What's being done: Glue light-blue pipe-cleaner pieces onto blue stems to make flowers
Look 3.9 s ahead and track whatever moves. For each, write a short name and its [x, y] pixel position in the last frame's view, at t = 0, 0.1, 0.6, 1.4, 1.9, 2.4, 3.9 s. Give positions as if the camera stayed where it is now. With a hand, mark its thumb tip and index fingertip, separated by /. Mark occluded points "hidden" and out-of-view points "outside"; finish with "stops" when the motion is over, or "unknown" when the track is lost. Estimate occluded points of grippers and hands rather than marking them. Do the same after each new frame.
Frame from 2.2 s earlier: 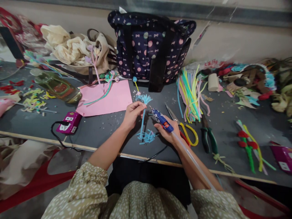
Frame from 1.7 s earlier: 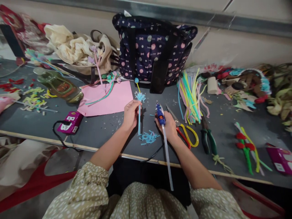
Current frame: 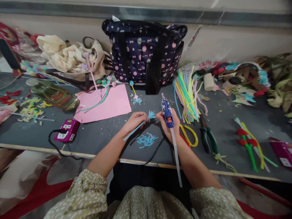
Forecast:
blue hot glue gun: [167, 113] [166, 114] [162, 115] [159, 117] stops
light-blue pipe-cleaner flower with stem: [141, 124] [142, 124] [142, 126] [142, 127] [141, 128] [142, 127] [142, 118]
left hand: [148, 119]/[147, 121] [148, 119]/[147, 122] [149, 120]/[149, 122] [149, 121]/[148, 124] [149, 121]/[148, 123] [148, 120]/[148, 122] [146, 111]/[142, 113]
right hand: [158, 115]/[162, 115] [158, 115]/[161, 115] [157, 118]/[159, 117] [160, 121]/[158, 119] [160, 121]/[158, 119] [160, 119]/[158, 118] [152, 124]/[153, 122]

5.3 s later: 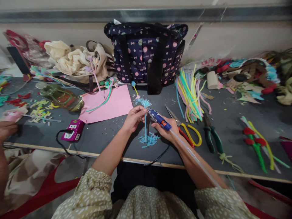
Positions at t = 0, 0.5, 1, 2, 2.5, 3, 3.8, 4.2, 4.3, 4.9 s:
blue hot glue gun: [160, 120] [161, 118] [151, 124] [168, 111] [170, 111] [165, 113] [164, 114] [175, 110] [173, 109] [160, 116]
light-blue pipe-cleaner flower with stem: [146, 118] [142, 116] [132, 111] [142, 119] [145, 126] [144, 128] [144, 129] [145, 120] [143, 118] [135, 110]
left hand: [148, 110]/[145, 113] [143, 107]/[140, 110] [131, 101]/[129, 107] [147, 111]/[143, 113] [153, 119]/[149, 121] [153, 121]/[149, 123] [153, 123]/[149, 124] [149, 112]/[146, 115] [147, 110]/[144, 113] [136, 103]/[138, 104]
right hand: [152, 125]/[155, 123] [154, 122]/[156, 120] [152, 129]/[154, 128] [159, 116]/[160, 115] [161, 116]/[163, 115] [158, 118]/[161, 116] [158, 119]/[160, 117] [163, 113]/[166, 113] [163, 113]/[165, 114] [155, 121]/[157, 120]

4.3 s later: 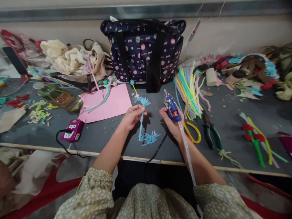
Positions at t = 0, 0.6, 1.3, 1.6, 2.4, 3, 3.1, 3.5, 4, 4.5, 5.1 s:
blue hot glue gun: [172, 107] [159, 114] [162, 115] [163, 115] [161, 116] [160, 117] [160, 118] [159, 118] [160, 116] [150, 122] [144, 130]
light-blue pipe-cleaner flower with stem: [142, 117] [134, 109] [138, 112] [140, 114] [143, 115] [143, 115] [143, 115] [143, 115] [139, 112] [130, 108] [127, 109]
left hand: [146, 108]/[143, 112] [135, 101]/[136, 103] [141, 106]/[139, 106] [144, 107]/[142, 108] [146, 109]/[144, 110] [146, 109]/[144, 110] [146, 109]/[144, 111] [146, 109]/[144, 110] [142, 106]/[139, 107] [132, 100]/[129, 105] [128, 99]/[126, 103]
right hand: [162, 111]/[164, 112] [154, 120]/[156, 118] [153, 119]/[155, 118] [154, 120]/[154, 119] [152, 121]/[155, 120] [151, 124]/[154, 120] [151, 124]/[154, 120] [150, 124]/[154, 121] [152, 121]/[155, 120] [150, 128]/[152, 126] [148, 132]/[148, 131]

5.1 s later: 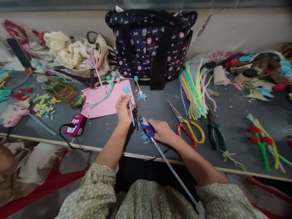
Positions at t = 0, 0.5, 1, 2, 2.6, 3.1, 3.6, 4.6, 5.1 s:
blue hot glue gun: [146, 127] [173, 107] [182, 105] [178, 106] [176, 107] [175, 108] [174, 108] [181, 108] [176, 109]
light-blue pipe-cleaner flower with stem: [130, 105] [140, 111] [146, 116] [149, 123] [149, 123] [148, 123] [148, 123] [145, 112] [143, 111]
left hand: [131, 95]/[129, 100] [145, 103]/[143, 104] [153, 110]/[150, 111] [157, 118]/[155, 119] [157, 118]/[156, 119] [157, 119]/[155, 120] [157, 119]/[155, 120] [150, 105]/[149, 108] [148, 105]/[143, 108]
right hand: [151, 130]/[150, 129] [162, 112]/[165, 112] [166, 108]/[170, 109] [164, 110]/[167, 112] [164, 111]/[167, 112] [164, 112]/[167, 113] [164, 112]/[167, 113] [170, 109]/[170, 112] [165, 112]/[165, 112]

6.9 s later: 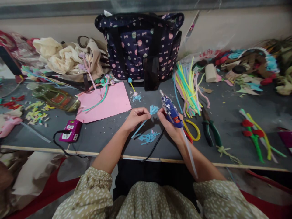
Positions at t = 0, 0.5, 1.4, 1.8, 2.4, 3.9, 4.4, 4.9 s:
blue hot glue gun: [171, 111] [170, 111] [173, 107] [172, 108] [168, 110] [161, 114] stops
light-blue pipe-cleaner flower with stem: [145, 121] [145, 122] [144, 119] [143, 119] [145, 120] [140, 113] stops
left hand: [151, 116]/[149, 118] [152, 117]/[149, 118] [149, 111]/[146, 113] [150, 112]/[146, 114] [151, 114]/[148, 115] [143, 106]/[142, 108] stops
right hand: [159, 113]/[159, 115] [158, 113]/[159, 114] [161, 110]/[164, 111] [159, 111]/[161, 109] [157, 112]/[158, 114] [151, 118]/[156, 122] stops

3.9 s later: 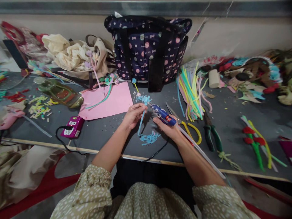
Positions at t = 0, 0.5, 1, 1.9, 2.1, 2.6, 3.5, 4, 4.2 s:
blue hot glue gun: [164, 116] [162, 117] [162, 117] [162, 118] [161, 118] [160, 114] [153, 114] [172, 107] [172, 108]
light-blue pipe-cleaner flower with stem: [143, 114] [143, 114] [144, 114] [144, 114] [143, 114] [135, 110] [130, 109] [139, 117] [142, 119]
left hand: [147, 107]/[146, 109] [147, 107]/[145, 109] [147, 107]/[146, 109] [147, 107]/[145, 109] [146, 107]/[145, 109] [138, 102]/[136, 105] [131, 100]/[131, 103] [146, 110]/[145, 112] [149, 114]/[147, 116]
right hand: [154, 119]/[159, 123] [153, 120]/[158, 124] [153, 120]/[158, 124] [152, 121]/[159, 125] [152, 121]/[159, 126] [154, 118]/[157, 117] [150, 118]/[153, 117] [161, 112]/[164, 112] [161, 112]/[165, 113]

